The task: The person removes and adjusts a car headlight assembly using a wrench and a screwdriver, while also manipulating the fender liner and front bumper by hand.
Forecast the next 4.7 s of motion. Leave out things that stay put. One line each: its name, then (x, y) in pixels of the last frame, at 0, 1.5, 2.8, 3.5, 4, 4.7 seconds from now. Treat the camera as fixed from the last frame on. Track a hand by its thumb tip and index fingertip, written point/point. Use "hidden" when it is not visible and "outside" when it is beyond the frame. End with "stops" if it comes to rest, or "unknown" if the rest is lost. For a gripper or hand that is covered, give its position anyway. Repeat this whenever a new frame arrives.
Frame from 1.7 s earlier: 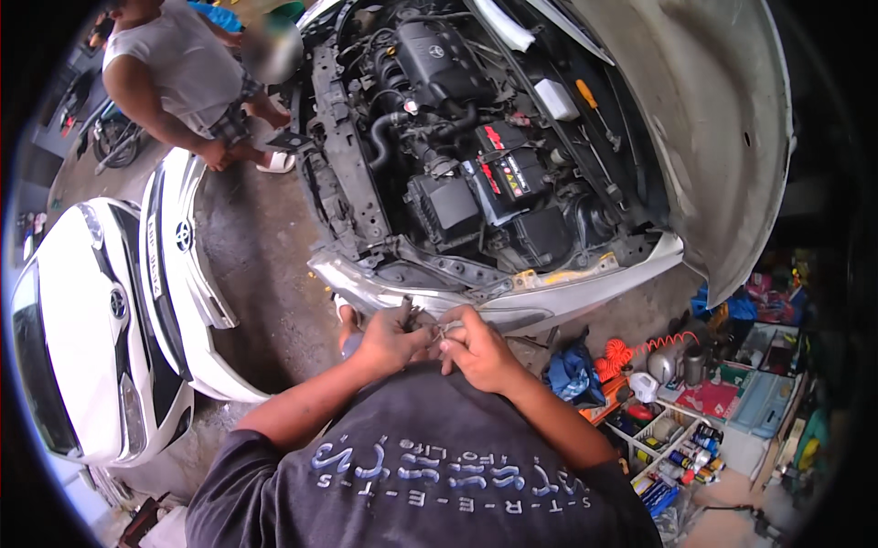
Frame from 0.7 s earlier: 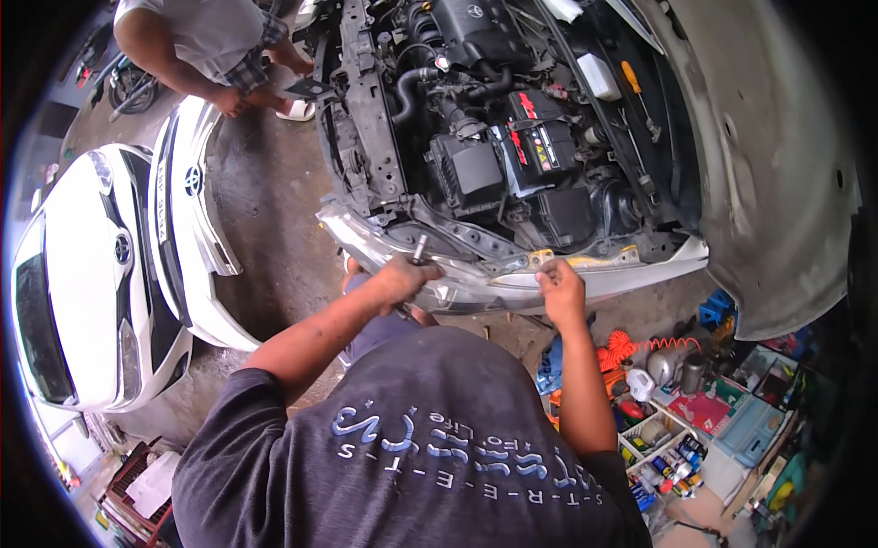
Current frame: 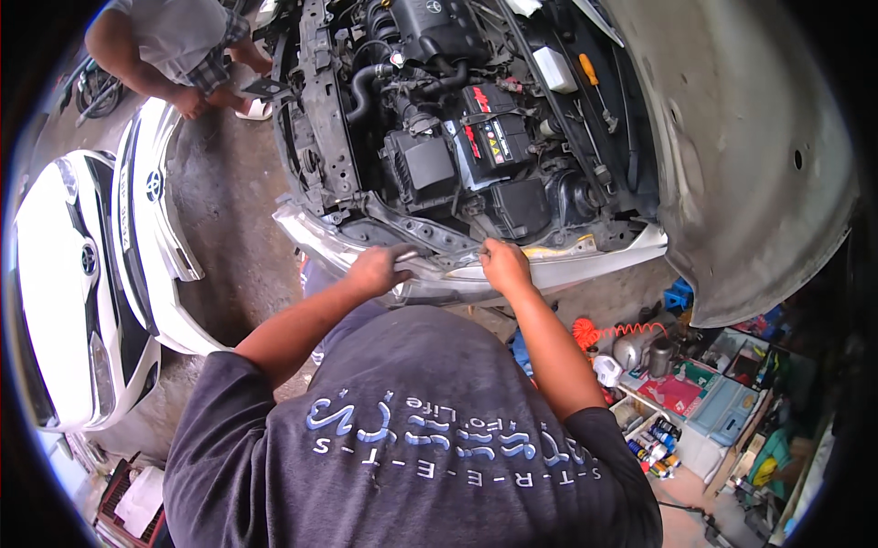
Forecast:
bunch of silver wrenches: (398, 258) (461, 276) (442, 295) (470, 264) (479, 245) (476, 237)
small silver bolt: hidden hidden (445, 229) (456, 262) hidden hidden
left hand: (412, 276)/(412, 248) (477, 286)/(480, 281) (456, 230)/(455, 235) (469, 247)/(472, 263) (463, 236)/(470, 249) (470, 237)/(475, 246)
right hand: (483, 257)/(487, 254) (479, 254)/(465, 251) (439, 297)/(440, 296) (471, 277)/(489, 262) (479, 271)/(488, 248) (480, 273)/(482, 248)

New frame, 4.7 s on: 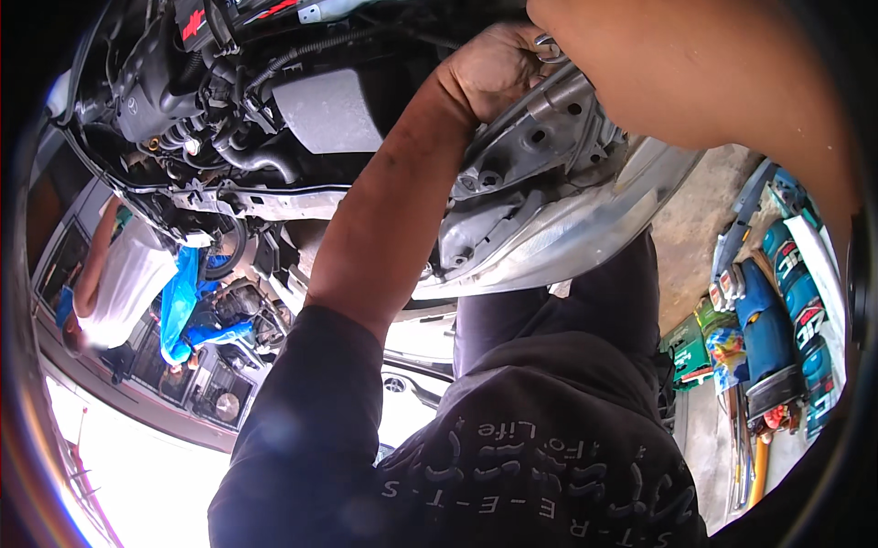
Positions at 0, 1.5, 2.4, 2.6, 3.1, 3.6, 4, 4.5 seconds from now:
bunch of silver wrenches: (551, 49) (571, 58) (572, 56) (572, 63) stops
left hand: (549, 40)/(577, 43) (607, 92)/(621, 90) (583, 76)/(594, 60) (583, 74)/(594, 61) (585, 84)/(598, 71) (592, 75)/(604, 67) (600, 84)/(621, 62) (604, 97)/(630, 73)
right hand: (654, 109)/(592, 49) (640, 97)/(579, 35) (640, 104)/(582, 37) stops

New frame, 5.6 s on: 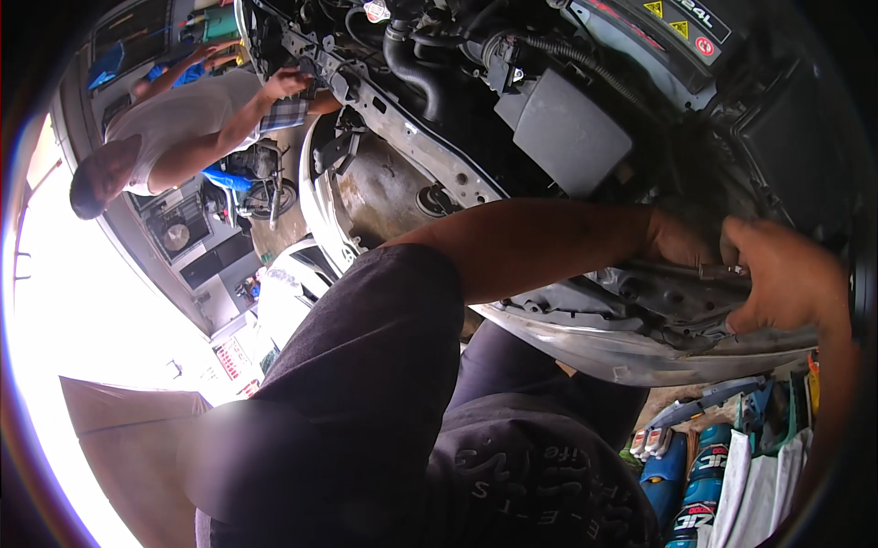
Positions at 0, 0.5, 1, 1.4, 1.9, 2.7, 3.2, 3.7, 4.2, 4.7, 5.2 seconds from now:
bunch of silver wrenches: (728, 271) (727, 270) (742, 291) (752, 307) (744, 326) (730, 355) (712, 353) (702, 352) stops
left hand: (719, 280)/(750, 282) (724, 291)/(742, 291) (730, 298)/(746, 293) (723, 290)/(735, 296) (724, 296)/(739, 307) (738, 265)/(733, 291) (771, 309)/(780, 301) (759, 313)/(785, 294) (771, 295)/(784, 278) (777, 264)/(782, 257) (694, 180)/(700, 172)
right hand: (739, 332)/(743, 261) (739, 330)/(743, 261) (746, 327)/(755, 275) (745, 330)/(761, 299) (736, 334)/(742, 334) (734, 325)/(747, 327) (727, 316)/(737, 322) (726, 323)/(733, 323) stops

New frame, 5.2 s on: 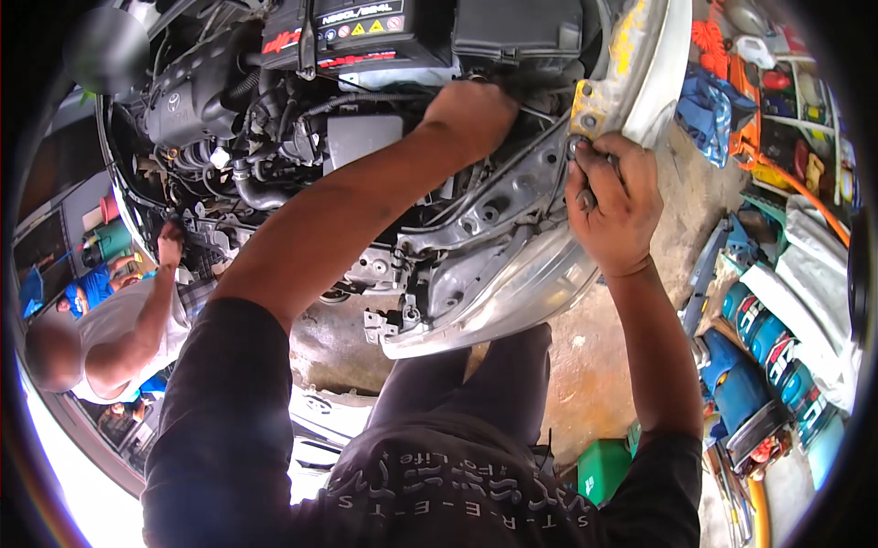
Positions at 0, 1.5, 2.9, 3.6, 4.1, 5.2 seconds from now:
bunch of silver wrenches: (586, 199) (660, 211) (616, 165) (595, 165) (627, 164) (582, 158)
left hand: (491, 115)/(493, 109) (587, 112)/(590, 124) (583, 120)/(586, 134) (575, 113)/(574, 133) (590, 131)/(594, 135) (596, 128)/(601, 127)
right hand: (583, 165)/(582, 150) (654, 216)/(660, 195) (583, 154)/(601, 134) (575, 164)/(593, 148) (595, 162)/(609, 142) (614, 213)/(609, 191)

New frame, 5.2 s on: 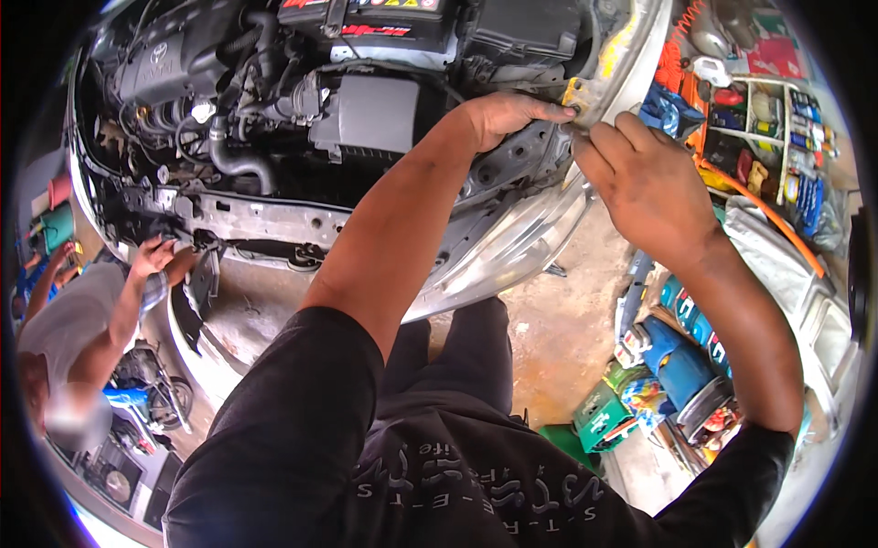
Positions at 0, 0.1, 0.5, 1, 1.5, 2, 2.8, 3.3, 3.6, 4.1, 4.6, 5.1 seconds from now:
bunch of silver wrenches: (580, 133) (584, 138) (616, 150) (618, 144) (672, 208) (582, 129) (590, 127) (614, 159) (625, 304) (581, 319) (477, 326) (390, 356)
left hand: (579, 117)/(577, 119) (583, 116)/(579, 120) (591, 121)/(586, 121) (591, 119)/(583, 114) (583, 116)/(570, 110) (583, 111)/(576, 111) (578, 105)/(577, 108) (570, 108)/(563, 104) (433, 202)/(423, 183) (401, 302)/(355, 258) (540, 348)/(501, 273) (414, 334)/(423, 324)
right hand: (603, 175)/(599, 159) (601, 165)/(603, 154) (630, 163)/(630, 143) (635, 145)/(627, 142) (666, 209)/(661, 193) (591, 130)/(593, 123) (575, 135)/(594, 125) (596, 151)/(599, 165) (622, 302)/(620, 313) (567, 325)/(576, 324) (462, 315)/(453, 316) outside

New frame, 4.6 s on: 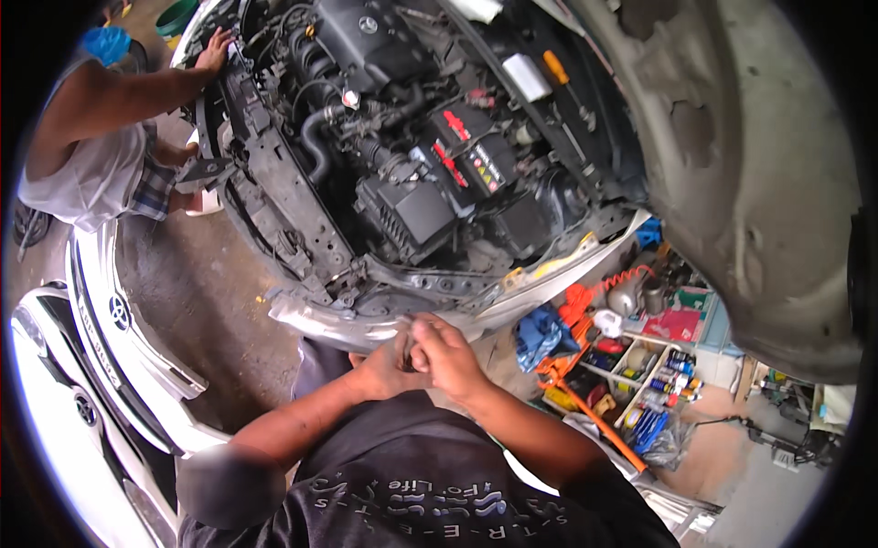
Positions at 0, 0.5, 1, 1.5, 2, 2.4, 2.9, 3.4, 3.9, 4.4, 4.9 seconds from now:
bunch of silver wrenches: (409, 349) (310, 347) (267, 390) (240, 428) (295, 367) (369, 332) (284, 358) (278, 379) (249, 385) (259, 344) (266, 344)
stubby cylindrical metal driver tool: (612, 189) (612, 189) (582, 151) (551, 118) (481, 259) (426, 387) (375, 432) (331, 428) (313, 415) (333, 392) (341, 408)
left hand: (435, 385)/(429, 335) (343, 341)/(346, 342) (281, 394)/(284, 395) (258, 429)/(260, 434) (325, 364)/(332, 354) (394, 342)/(396, 364) (327, 380)/(338, 373) (321, 412)/(314, 386) (298, 408)/(297, 402) (291, 373)/(299, 372) (301, 366)/(297, 379)
right hand: (421, 329)/(405, 332) (532, 203)/(542, 190) (581, 160)/(596, 152) (549, 125)/(550, 114) (464, 259)/(464, 244) (403, 379)/(408, 361) (369, 430)/(372, 393) (333, 420)/(334, 392) (314, 415)/(317, 383) (337, 403)/(335, 371) (326, 413)/(329, 386)

